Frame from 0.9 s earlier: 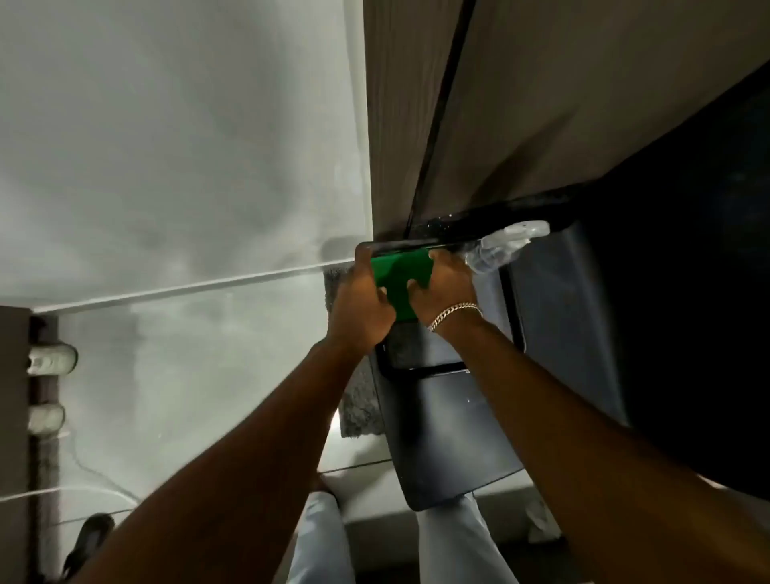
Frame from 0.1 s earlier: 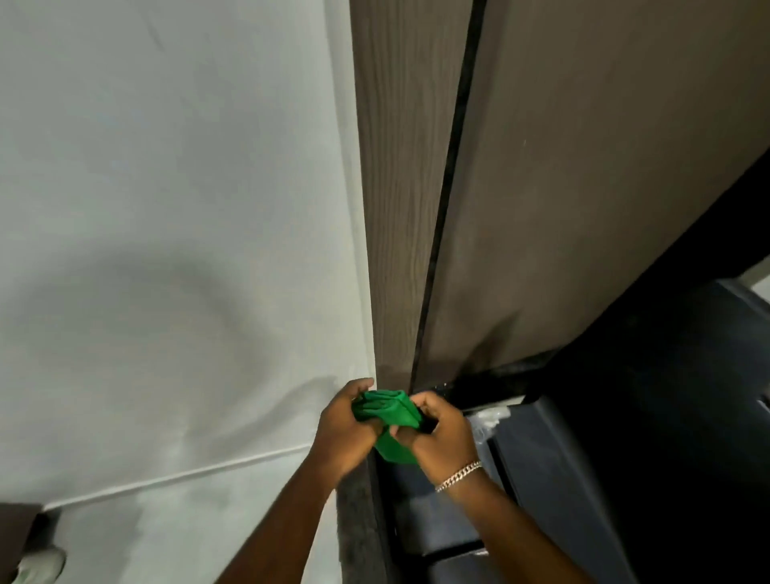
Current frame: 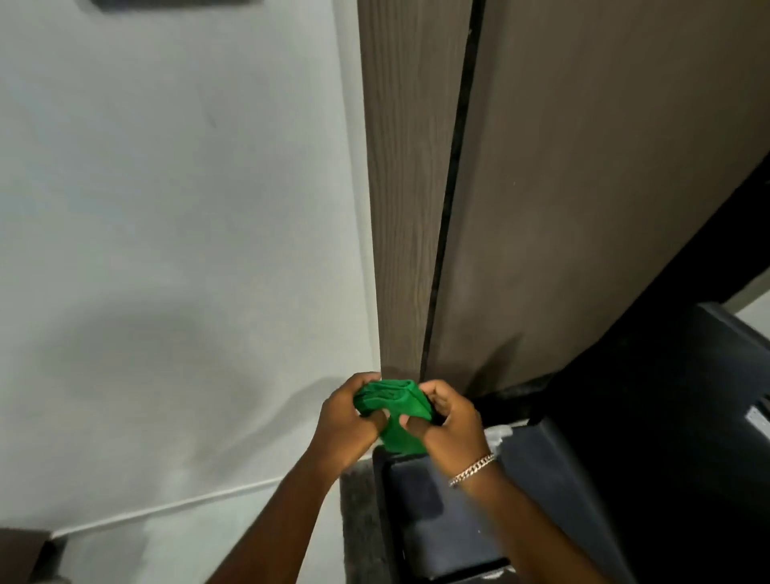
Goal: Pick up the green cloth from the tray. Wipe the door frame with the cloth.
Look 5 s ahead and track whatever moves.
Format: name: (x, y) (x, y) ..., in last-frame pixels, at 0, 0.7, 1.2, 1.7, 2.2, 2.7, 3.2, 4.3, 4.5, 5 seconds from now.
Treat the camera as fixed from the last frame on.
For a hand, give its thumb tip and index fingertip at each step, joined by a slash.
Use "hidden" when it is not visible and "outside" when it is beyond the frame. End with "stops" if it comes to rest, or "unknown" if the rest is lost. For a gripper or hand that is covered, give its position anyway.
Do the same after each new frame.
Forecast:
folded green cloth: (395, 412) outside outside outside outside outside outside outside outside outside
left hand: (385, 411)/(386, 377) outside unknown
right hand: (404, 418)/(408, 400) outside outside outside outside outside outside unknown

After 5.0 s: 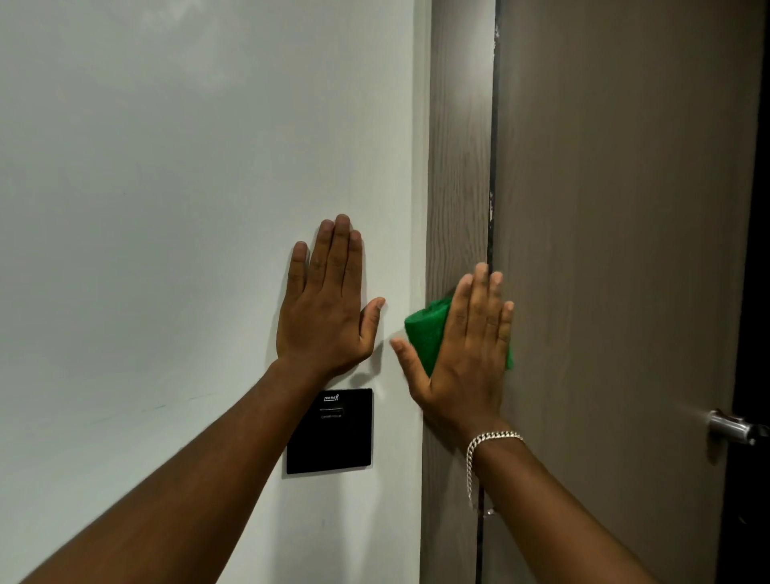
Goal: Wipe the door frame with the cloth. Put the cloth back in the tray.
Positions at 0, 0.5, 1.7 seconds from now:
folded green cloth: (448, 340) (440, 344) outside
left hand: (378, 296)/(349, 231) (402, 340)/(390, 281) outside
right hand: (399, 341)/(471, 283) (448, 326)/(457, 274) outside

